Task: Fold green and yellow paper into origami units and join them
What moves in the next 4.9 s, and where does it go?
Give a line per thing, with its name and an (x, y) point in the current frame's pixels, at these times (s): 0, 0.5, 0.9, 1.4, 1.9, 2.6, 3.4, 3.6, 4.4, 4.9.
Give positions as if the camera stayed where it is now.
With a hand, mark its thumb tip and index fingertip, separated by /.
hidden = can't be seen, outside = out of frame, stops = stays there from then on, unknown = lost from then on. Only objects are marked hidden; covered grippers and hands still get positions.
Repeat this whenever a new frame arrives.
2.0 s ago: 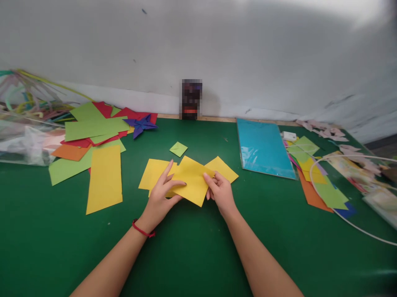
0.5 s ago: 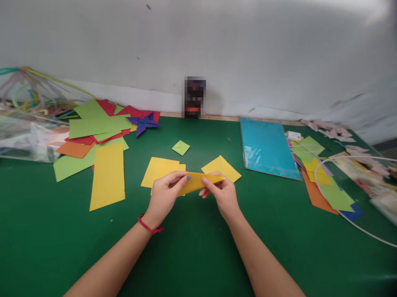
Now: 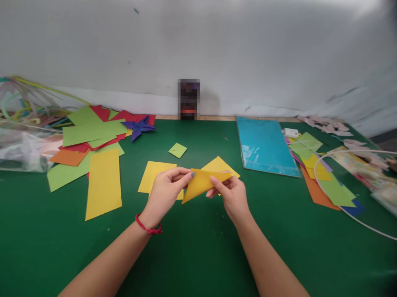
yellow origami paper: (202, 182) (201, 183) (202, 183) (198, 181) (198, 181) (200, 181) (199, 177) (197, 175) (201, 184) (201, 184)
left hand: (194, 174)/(194, 174) (194, 174)/(194, 175) (194, 175)/(195, 177) (191, 174)/(193, 175) (191, 173)/(191, 173) (192, 174)/(192, 174) (189, 172)/(190, 173) (187, 170)/(187, 170) (193, 175)/(193, 176) (193, 175)/(193, 176)
right hand: (211, 178)/(212, 177) (211, 179)/(212, 178) (211, 180)/(213, 178) (216, 175)/(215, 177) (224, 170)/(216, 170) (201, 182)/(198, 179) (189, 191)/(191, 185) (186, 192)/(188, 192) (205, 179)/(204, 175) (225, 168)/(215, 180)

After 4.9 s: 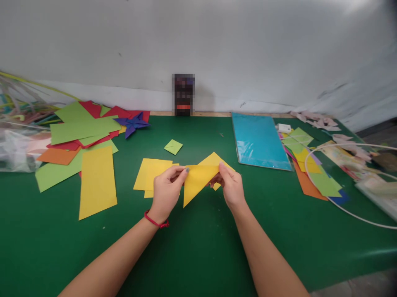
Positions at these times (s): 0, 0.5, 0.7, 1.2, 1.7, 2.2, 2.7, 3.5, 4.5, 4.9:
yellow origami paper: (197, 180) (197, 180) (196, 179) (194, 175) (184, 168) (195, 172) (195, 167) (189, 202) (192, 188) (196, 187)
left hand: (189, 171)/(189, 172) (188, 171)/(189, 171) (188, 170)/(188, 171) (184, 168)/(184, 170) (175, 161)/(174, 162) (176, 162)/(184, 161) (180, 175)/(181, 175) (180, 202)/(182, 199) (182, 188)/(198, 180) (188, 189)/(196, 182)
right hand: (220, 163)/(211, 175) (205, 171)/(198, 177) (200, 174)/(194, 179) (185, 184)/(183, 188) (181, 191)/(182, 186) (206, 169)/(207, 176) (204, 171)/(204, 174) (203, 181)/(205, 168) (198, 180)/(194, 164) (202, 190)/(194, 176)

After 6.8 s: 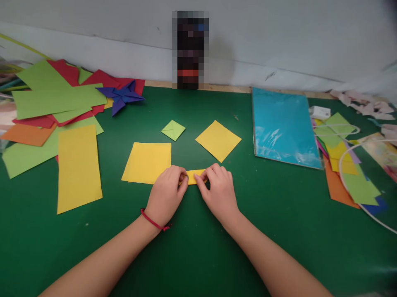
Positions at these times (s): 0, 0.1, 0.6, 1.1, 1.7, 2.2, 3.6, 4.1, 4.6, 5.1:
yellow origami paper: (193, 177) (192, 177) (193, 177) (192, 177) (194, 178) (196, 178) (183, 189) (187, 181) (192, 177) (192, 176)
left hand: (187, 177)/(187, 176) (187, 177)/(187, 176) (188, 177)/(187, 178) (185, 182)/(188, 177) (178, 184)/(188, 177) (182, 185)/(189, 181) (177, 178)/(178, 166) (174, 182)/(179, 174) (183, 189)/(184, 191) (184, 184)/(185, 184)
right hand: (198, 175)/(203, 182) (197, 175)/(203, 182) (197, 175)/(203, 182) (196, 176)/(202, 181) (207, 182)/(203, 182) (215, 171)/(213, 169) (203, 193)/(192, 186) (205, 188)/(197, 185) (205, 184)/(201, 184) (203, 177)/(202, 178)

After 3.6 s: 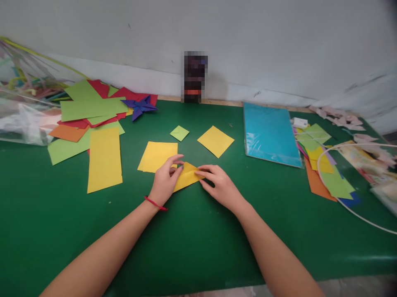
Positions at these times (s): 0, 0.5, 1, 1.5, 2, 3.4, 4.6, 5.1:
yellow origami paper: (187, 177) (191, 170) (194, 168) (194, 167) (194, 167) (193, 168) stops
left hand: (183, 168)/(184, 158) (181, 169)/(184, 164) (187, 176)/(188, 178) (188, 172)/(189, 174) (187, 171)/(188, 173) (180, 173)/(182, 171) (206, 196)/(201, 173) (197, 196)/(183, 177)
right hand: (203, 180)/(194, 174) (204, 176)/(198, 174) (205, 174)/(202, 174) (204, 169)/(202, 170) (203, 168)/(204, 170) (203, 167)/(203, 168) stops

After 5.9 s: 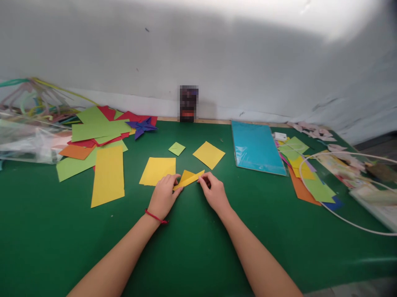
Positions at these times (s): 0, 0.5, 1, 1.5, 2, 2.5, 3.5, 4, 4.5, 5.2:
yellow origami paper: (189, 178) (191, 180) (197, 181) (191, 187) (190, 191) (192, 189) (199, 167) (187, 182) (183, 190) (184, 194)
left hand: (182, 186)/(182, 179) (181, 187)/(184, 185) (187, 190)/(186, 188) (189, 191)/(187, 192) (188, 191)/(189, 189) (188, 190)/(189, 186) (183, 189)/(179, 176) (177, 182)/(168, 166) (180, 183)/(178, 183) (185, 189)/(184, 192)
right hand: (202, 178)/(200, 181) (202, 180)/(200, 182) (195, 185)/(195, 184) (195, 185)/(194, 186) (193, 189)/(190, 187) (195, 186)/(191, 183) (212, 173)/(210, 171) (203, 181)/(200, 180) (198, 190)/(191, 190) (196, 201)/(187, 198)

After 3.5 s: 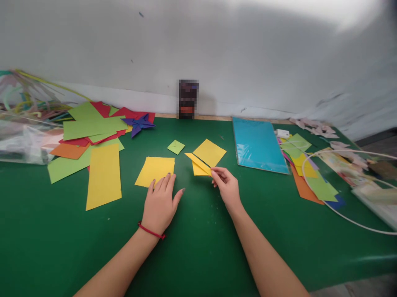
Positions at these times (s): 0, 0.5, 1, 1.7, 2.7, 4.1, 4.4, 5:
yellow origami paper: (199, 167) (187, 182) (183, 191) (184, 196) (186, 186) (186, 185) (188, 184) (189, 183)
left hand: (182, 190)/(178, 175) (176, 183)/(167, 165) (180, 184)/(177, 184) (185, 191)/(184, 193) (185, 187)/(188, 187) (188, 191)/(185, 186) (191, 195)/(190, 185) (188, 192)/(190, 189)
right hand: (213, 173)/(211, 170) (204, 181)/(201, 180) (199, 191)/(191, 191) (197, 203)/(187, 200) (194, 188)/(194, 189) (193, 189)/(200, 189) (195, 187)/(201, 182) (193, 189)/(192, 188)

